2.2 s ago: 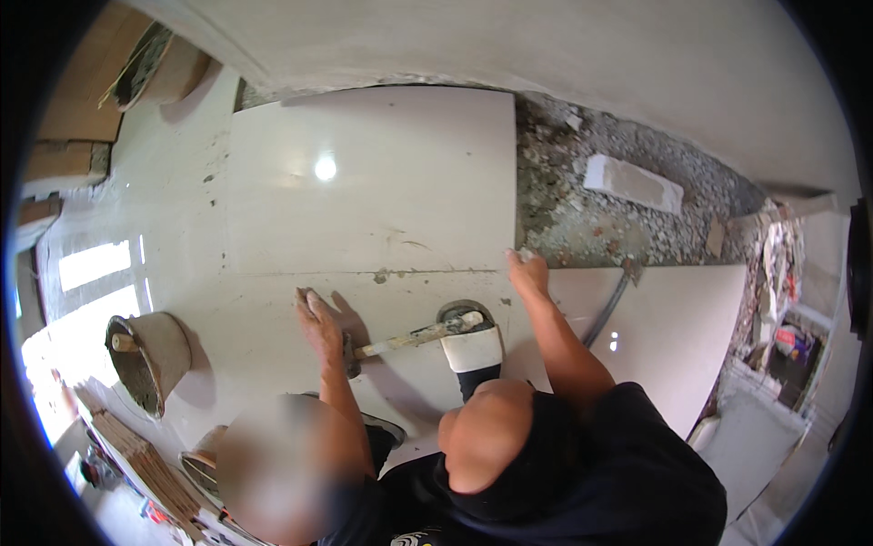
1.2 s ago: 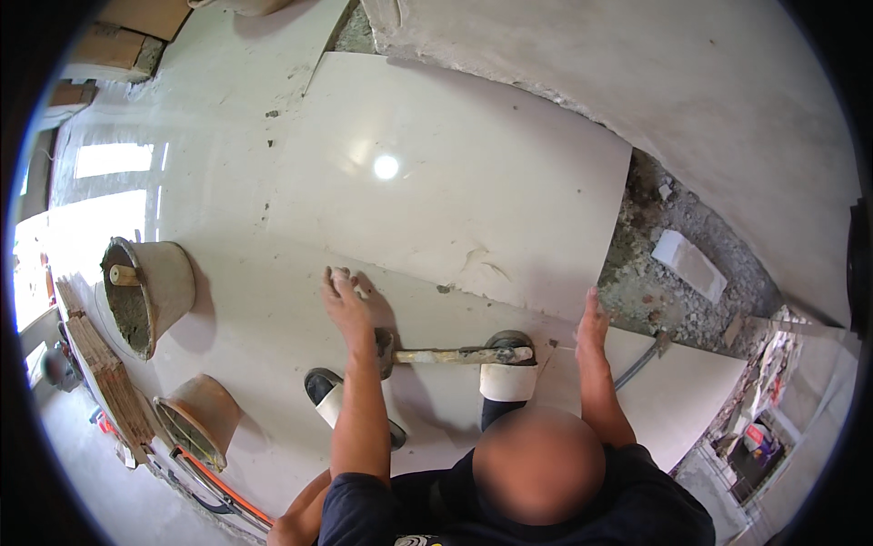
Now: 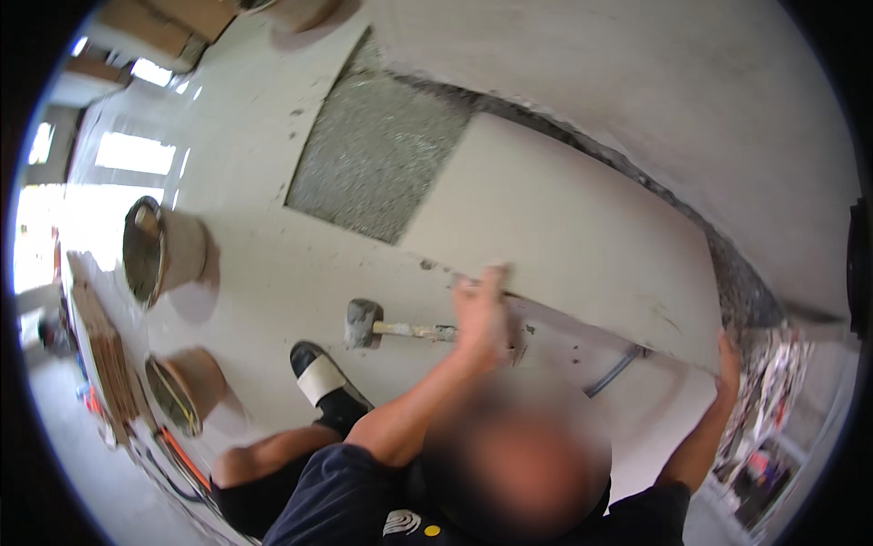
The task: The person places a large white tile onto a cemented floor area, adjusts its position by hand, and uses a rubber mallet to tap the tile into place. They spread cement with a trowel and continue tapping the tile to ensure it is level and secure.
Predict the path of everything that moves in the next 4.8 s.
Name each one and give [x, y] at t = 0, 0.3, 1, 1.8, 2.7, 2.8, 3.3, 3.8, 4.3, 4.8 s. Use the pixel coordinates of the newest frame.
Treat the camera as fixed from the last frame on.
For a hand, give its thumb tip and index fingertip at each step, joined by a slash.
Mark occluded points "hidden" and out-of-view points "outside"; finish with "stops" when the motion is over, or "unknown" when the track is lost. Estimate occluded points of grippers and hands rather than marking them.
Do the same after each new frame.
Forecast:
large white tile: [580, 232] [636, 254] [670, 192] [699, 185] [690, 187] stops
wooden-handled trowel: [145, 220] [145, 220] [145, 220] [145, 220] [145, 220] [145, 220] [154, 242] [150, 126] [479, 207] [376, 209]
left hand: [497, 262]/[487, 278] [629, 265]/[616, 252] [659, 167]/[602, 127] [664, 123]/[637, 109] [268, 344]/[251, 327] [264, 334]/[244, 323] [262, 305]/[234, 314] [255, 307]/[229, 315] [250, 311]/[225, 315] [256, 333]/[233, 338]
right hand: [721, 332]/[717, 331] [744, 338]/[736, 346] [750, 252]/[763, 243] [774, 228]/[788, 223] [660, 230]/[666, 214] [556, 191]/[557, 166] [154, 247]/[158, 220] [137, 165]/[187, 98] [506, 267]/[518, 228] [407, 235]/[408, 212]

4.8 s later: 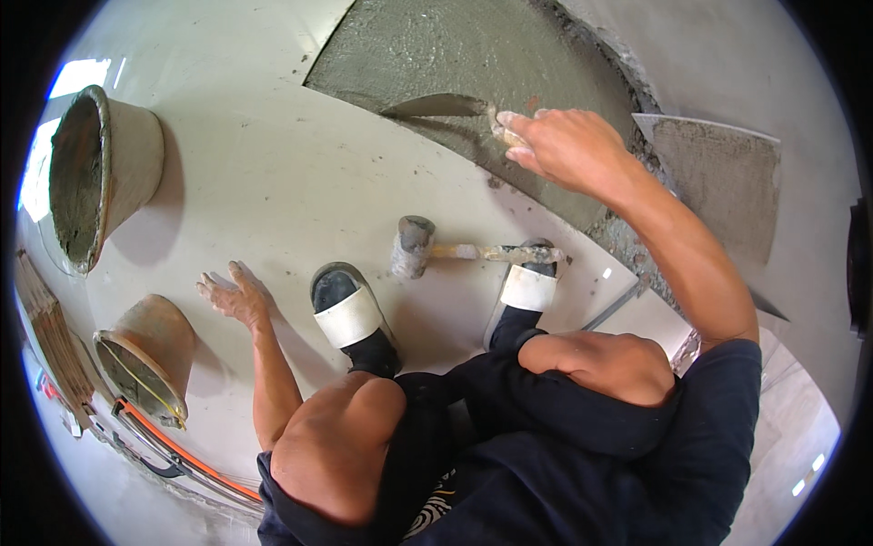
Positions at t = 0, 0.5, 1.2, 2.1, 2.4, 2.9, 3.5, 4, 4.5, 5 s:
wooden-handled trowel: [480, 112] [578, 192] [560, 154] [595, 187] [450, 109] [636, 261] [480, 104] [580, 189] [625, 206] [547, 175]
left hand: [232, 264]/[200, 275] [230, 246]/[194, 258] unknown
right hand: [520, 154]/[517, 125] [613, 237]/[606, 205] [601, 209]/[600, 184] [628, 235]/[630, 214] [491, 145]/[503, 135] [653, 292]/[658, 272] [527, 143]/[529, 126] [617, 224]/[615, 207] [651, 251]/[651, 225] [578, 224]/[585, 208]

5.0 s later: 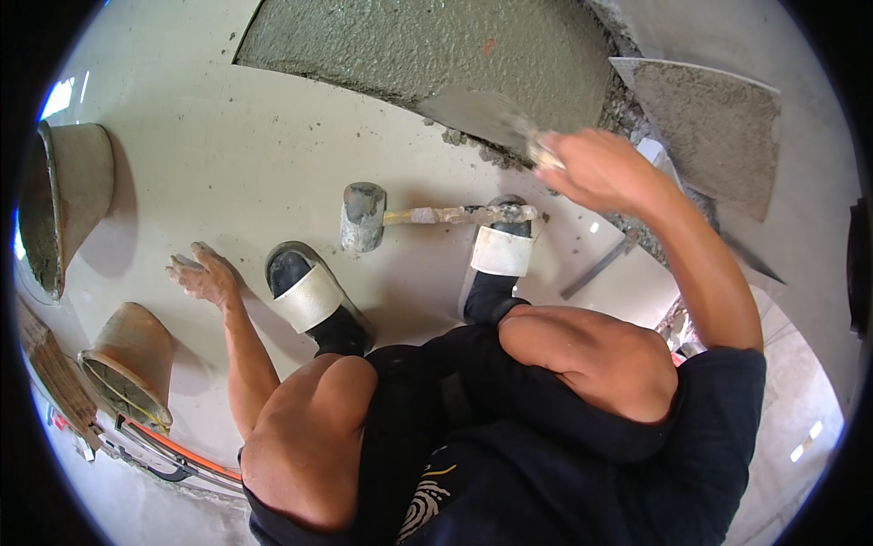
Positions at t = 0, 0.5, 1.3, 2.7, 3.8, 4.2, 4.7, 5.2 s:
wooden-handled trowel: [507, 123] [602, 167] [643, 206] [643, 220] [645, 221] [548, 22] outside [315, 17]
right hand: [548, 176]/[556, 159] [631, 223]/[632, 196] [659, 243]/[659, 221] [654, 263]/[657, 245] [648, 262]/[656, 242] [577, 90]/[594, 67] outside [324, 61]/[353, 44]

